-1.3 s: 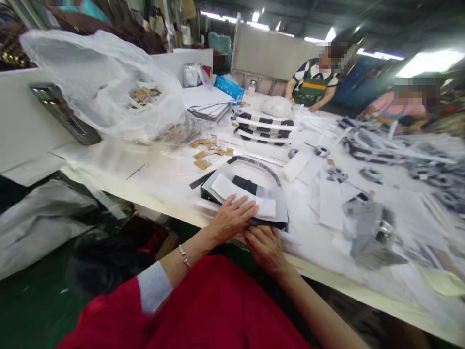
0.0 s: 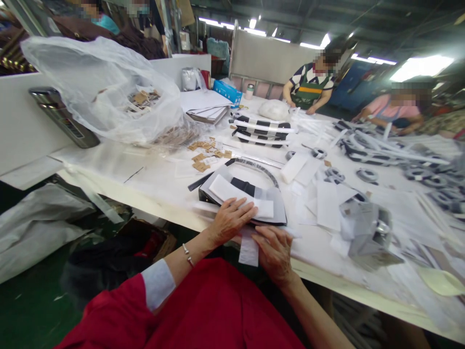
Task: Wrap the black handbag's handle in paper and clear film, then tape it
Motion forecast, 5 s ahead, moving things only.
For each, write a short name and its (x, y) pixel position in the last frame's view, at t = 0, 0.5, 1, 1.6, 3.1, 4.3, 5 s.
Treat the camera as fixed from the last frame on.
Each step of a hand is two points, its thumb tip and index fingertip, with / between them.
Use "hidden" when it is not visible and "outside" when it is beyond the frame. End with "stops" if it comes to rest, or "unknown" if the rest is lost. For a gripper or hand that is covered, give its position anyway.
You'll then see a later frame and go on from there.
translucent white paper strip: (249, 248) (261, 234) (263, 235) (261, 211) (261, 196) stops
left hand: (247, 218)/(256, 210) (246, 218)/(255, 212) (247, 213)/(255, 208) (248, 220)/(255, 212) (255, 209)/(251, 216) (260, 224)/(264, 215) (256, 224)/(262, 214)
right hand: (259, 238)/(253, 236) (264, 231)/(257, 228) (269, 234)/(263, 235) (265, 216)/(259, 216) (261, 206)/(260, 213) (263, 204)/(264, 207) (270, 196)/(269, 201)

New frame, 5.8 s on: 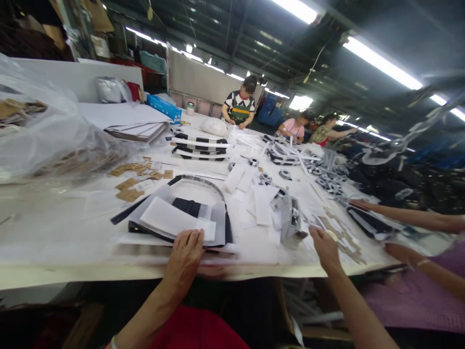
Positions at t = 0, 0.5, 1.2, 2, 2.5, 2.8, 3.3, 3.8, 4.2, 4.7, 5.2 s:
black handbag with white padding: (182, 214) (181, 213) (181, 213) (184, 218) (184, 219) (181, 219) (179, 218) (182, 220) (183, 217) (178, 220) (193, 216)
piece of clear tape: hidden (296, 224) (299, 224) (302, 254) (229, 223) (201, 227) (200, 226) (202, 221) hidden hidden hidden
left hand: (199, 245)/(204, 232) (199, 245)/(202, 232) (199, 244)/(203, 232) (199, 245)/(202, 233) (199, 245)/(203, 233) (198, 244)/(202, 234) (199, 243)/(203, 232) (201, 244)/(204, 235) (201, 244)/(203, 238) (179, 244)/(183, 241) (156, 229)/(160, 226)
right hand: (310, 227)/(307, 229) (299, 222)/(299, 227) (298, 222)/(302, 220) (301, 253)/(306, 255) (228, 221)/(234, 226) (206, 228)/(207, 230) (204, 223)/(205, 225) (202, 224)/(202, 214) (207, 212)/(206, 199) (186, 240)/(184, 228) (194, 235)/(192, 216)

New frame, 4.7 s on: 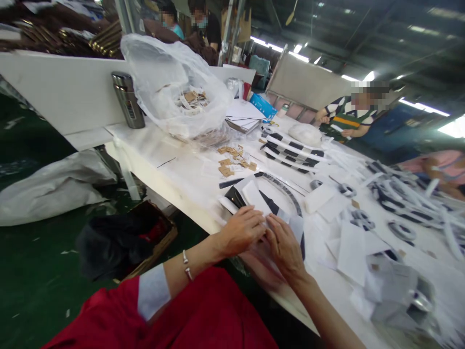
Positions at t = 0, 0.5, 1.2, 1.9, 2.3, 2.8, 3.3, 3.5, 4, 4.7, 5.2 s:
black handbag with white padding: (264, 209) (281, 214) (284, 218) (284, 222) stops
left hand: (263, 231)/(264, 230) (250, 207)/(249, 206) (255, 229)/(255, 221) (247, 242)/(259, 230) (250, 234)/(259, 229) (250, 238)/(261, 227) (246, 237)/(240, 208) (250, 234)/(244, 205) (257, 230)/(247, 207) (241, 237)/(252, 215) (255, 235)/(267, 224)
right hand: (267, 231)/(264, 218) (274, 231)/(277, 213) (257, 235)/(260, 217) (255, 237)/(256, 220) (254, 239)/(257, 219) (258, 238)/(257, 219) (258, 235)/(260, 218) (258, 233)/(260, 217) (256, 234)/(265, 216) (260, 233)/(262, 217) (260, 233)/(260, 221)

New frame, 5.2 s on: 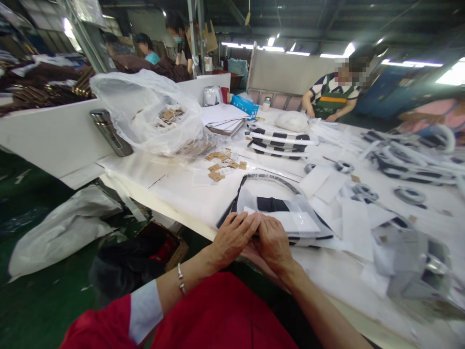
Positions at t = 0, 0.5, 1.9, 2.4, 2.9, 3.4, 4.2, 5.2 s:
black handbag with white padding: (278, 213) (275, 215) (255, 205) stops
translucent white paper strip: hidden hidden hidden hidden (324, 216) (322, 214) (330, 219) (358, 234)
left hand: (249, 234)/(259, 220) (252, 227)/(259, 215) (227, 219)/(238, 212) stops
right hand: (254, 230)/(252, 219) (256, 229)/(253, 217) (337, 240)/(332, 232) (317, 213)/(317, 210) (314, 206)/(312, 209) (318, 212)/(316, 216) (329, 225)/(327, 222) (371, 244)/(366, 246)

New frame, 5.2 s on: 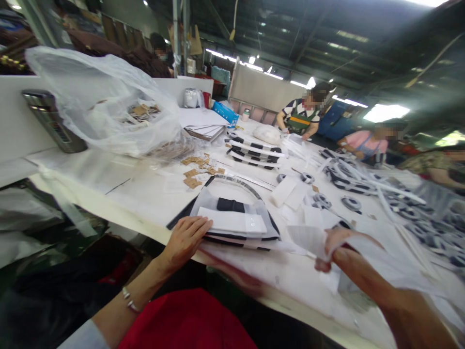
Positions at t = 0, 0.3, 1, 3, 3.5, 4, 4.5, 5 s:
black handbag with white padding: (231, 214) (234, 217) (227, 224) (237, 198) (201, 170) (197, 170) (217, 181) (234, 222)
translucent white paper strip: (320, 242) (250, 284) (222, 248) (187, 238) (177, 211) (167, 212) (173, 224) (215, 249)
left hand: (202, 232)/(213, 223) (208, 238)/(218, 228) (205, 244)/(214, 230) (189, 228)/(185, 212) (177, 214)/(173, 200) (178, 214)/(173, 203) (187, 223)/(180, 204) (208, 238)/(216, 225)
right hand: (330, 252)/(326, 254) (239, 305)/(250, 309) (219, 189)/(220, 185) unknown

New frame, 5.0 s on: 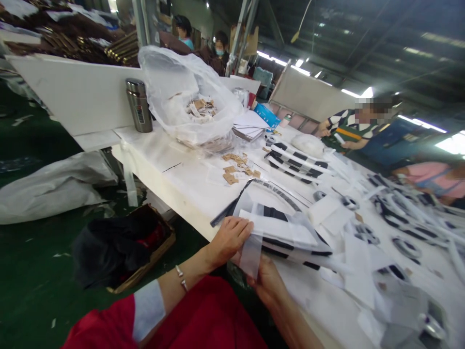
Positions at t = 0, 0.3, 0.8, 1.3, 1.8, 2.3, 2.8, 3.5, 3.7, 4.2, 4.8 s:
translucent white paper strip: (252, 247) (256, 242) (256, 239) (256, 239) (256, 238) (256, 239) (255, 235) (258, 238) (259, 241) (265, 220) (265, 218)
left hand: (245, 235)/(254, 225) (246, 238)/(257, 228) (244, 238)/(256, 230) (248, 236)/(258, 228) (247, 233)/(260, 224) (246, 229)/(261, 224) (245, 226)/(262, 225) (247, 232)/(262, 226) (248, 233)/(262, 227) (247, 233)/(263, 226) (257, 235)/(265, 229)
right hand: (244, 252)/(242, 259) (280, 234)/(278, 241) (269, 215)/(262, 204) (267, 239)/(261, 228) (260, 266)/(258, 257) (248, 245)/(242, 239) (244, 247)/(238, 241) (248, 267)/(247, 275) (259, 257)/(258, 262) (261, 234)/(264, 234) (265, 236)/(262, 235)

